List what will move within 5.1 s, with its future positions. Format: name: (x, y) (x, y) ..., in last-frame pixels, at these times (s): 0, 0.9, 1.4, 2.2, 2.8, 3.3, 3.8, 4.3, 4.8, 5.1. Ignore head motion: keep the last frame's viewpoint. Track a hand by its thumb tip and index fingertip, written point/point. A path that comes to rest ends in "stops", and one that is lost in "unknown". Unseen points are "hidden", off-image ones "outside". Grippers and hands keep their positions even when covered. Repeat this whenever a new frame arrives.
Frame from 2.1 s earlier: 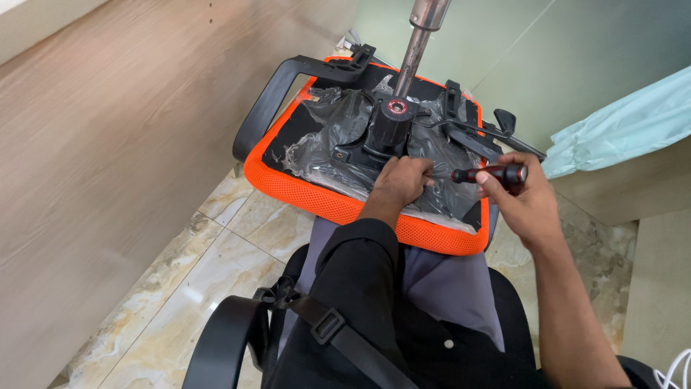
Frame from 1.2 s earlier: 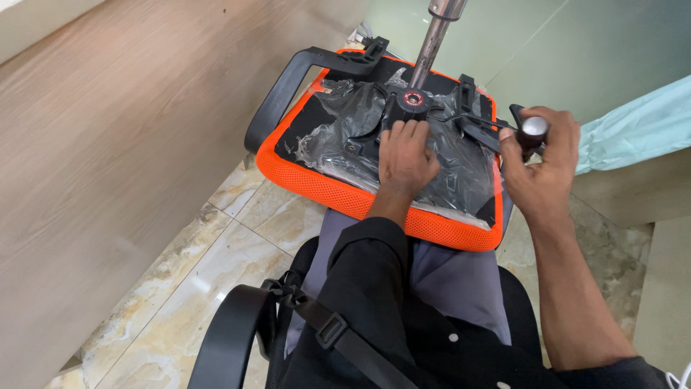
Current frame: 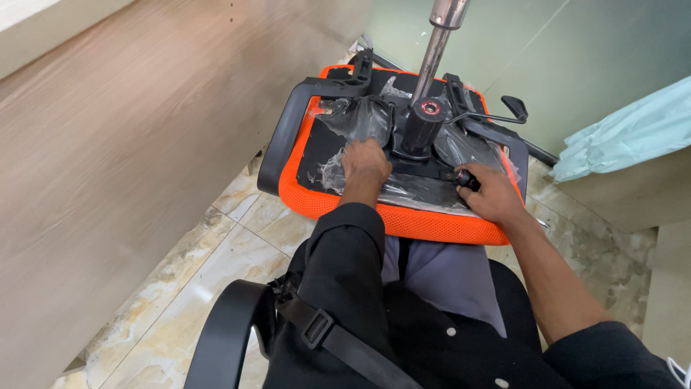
red and black screwdriver: (466, 179) (492, 107) (468, 135) (511, 95) outside outside outside (429, 141) (439, 149) (445, 153)
left hand: (386, 164)/(370, 146) (406, 171)/(392, 151) (401, 174)/(386, 153) (397, 170)/(386, 152) (396, 166)/(385, 150) (394, 164)/(384, 149) (393, 165)/(384, 150) stops
right hand: (460, 190)/(457, 172) (478, 114)/(503, 98) (468, 141)/(487, 142) (508, 120)/(505, 110) (536, 24)/outside (589, 14)/outside (485, 17)/outside (441, 139)/(450, 130) (474, 139)/(469, 143) (482, 143)/(480, 144)

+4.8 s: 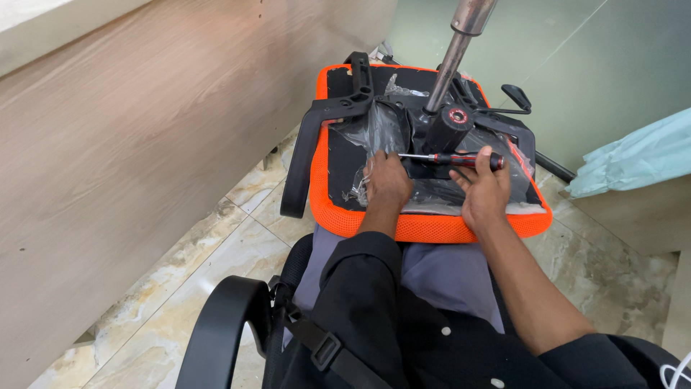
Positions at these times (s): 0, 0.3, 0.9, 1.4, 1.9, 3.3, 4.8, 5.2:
red and black screwdriver: (451, 159) (457, 162) (453, 150) (457, 164) (458, 171) (457, 167) (453, 167) (451, 164)
left hand: (405, 181)/(395, 162) (406, 178)/(397, 160) (408, 185)/(397, 166) (407, 184)/(398, 165) (409, 185)/(397, 168) (410, 194)/(409, 164) (407, 190)/(410, 170) (410, 180)/(412, 169)
right hand: (487, 149)/(482, 153) (495, 154)/(493, 155) (460, 137)/(491, 119) (468, 154)/(484, 146) (471, 161)/(470, 165) (458, 164)/(472, 151) (434, 173)/(440, 155) (424, 163)/(432, 156)

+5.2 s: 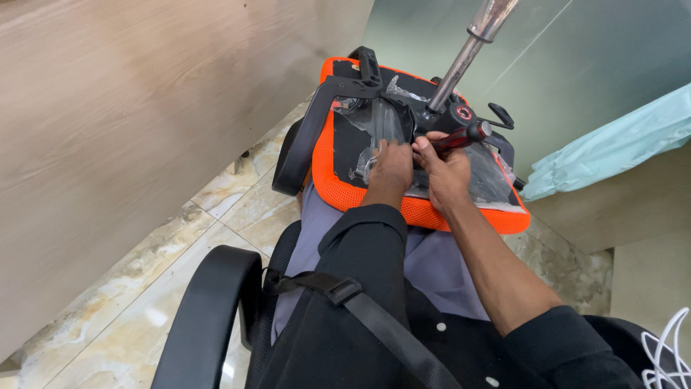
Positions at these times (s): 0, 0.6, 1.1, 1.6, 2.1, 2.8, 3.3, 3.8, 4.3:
red and black screwdriver: (448, 142) (458, 150) (441, 158) (445, 157) stops
right hand: (422, 141)/(430, 134) (471, 152)/(499, 127) (449, 163)/(458, 149) (458, 158)/(472, 149) (454, 155)/(468, 144) (457, 164)/(465, 142) stops

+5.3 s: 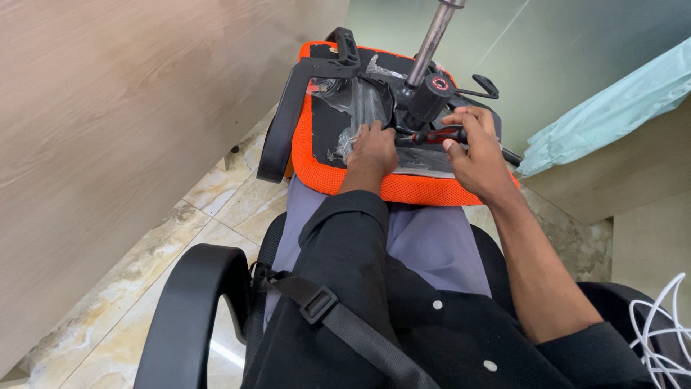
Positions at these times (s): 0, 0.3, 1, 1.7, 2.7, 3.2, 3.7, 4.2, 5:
right hand: (446, 138)/(448, 120) (447, 134)/(456, 128) (438, 141)/(445, 119) (444, 142)/(446, 117) (440, 131)/(459, 118) (444, 131)/(459, 122) (446, 145)/(454, 134) (454, 143)/(455, 132) (442, 151)/(455, 142)

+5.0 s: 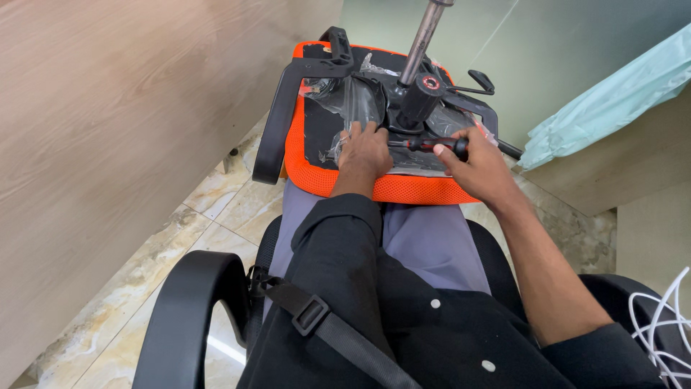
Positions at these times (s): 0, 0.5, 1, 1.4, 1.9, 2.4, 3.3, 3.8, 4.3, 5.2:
right hand: (437, 150)/(450, 141) (433, 155)/(446, 136) (432, 149)/(446, 129) (440, 146)/(450, 142) (439, 149)/(444, 140) (437, 150)/(447, 136) (440, 138)/(451, 137) (440, 138)/(456, 137) (438, 132)/(453, 131) (446, 122)/(445, 126)

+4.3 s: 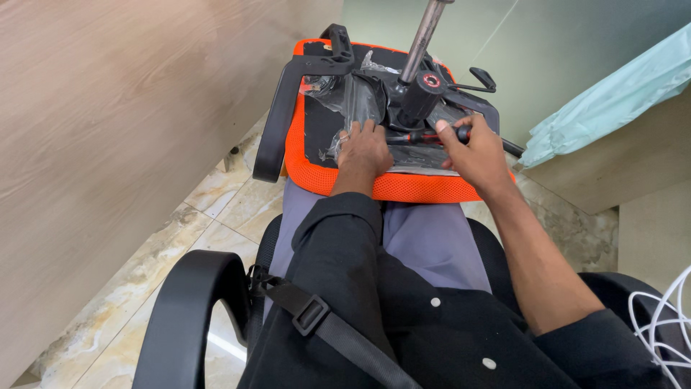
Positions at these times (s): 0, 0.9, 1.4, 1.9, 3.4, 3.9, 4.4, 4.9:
red and black screwdriver: (425, 136) (432, 132) (431, 135) (431, 136) (438, 131) (442, 130) (437, 127) (442, 129)
orange and black office chair: (397, 107) (397, 107) (397, 108) (394, 107) (399, 114) (406, 118) (400, 112) (404, 112)
left hand: (384, 155)/(379, 133) (384, 153)/(388, 130) (388, 145)/(393, 133) (387, 154)/(383, 129) (390, 167)/(378, 139) (396, 166)/(384, 140) (394, 166)/(386, 131) (390, 169)/(391, 130)
right hand: (438, 131)/(454, 129) (446, 121)/(445, 125) (439, 129)/(429, 133) (441, 129)/(432, 135) (439, 122)/(440, 129) (440, 125)/(446, 121) stops

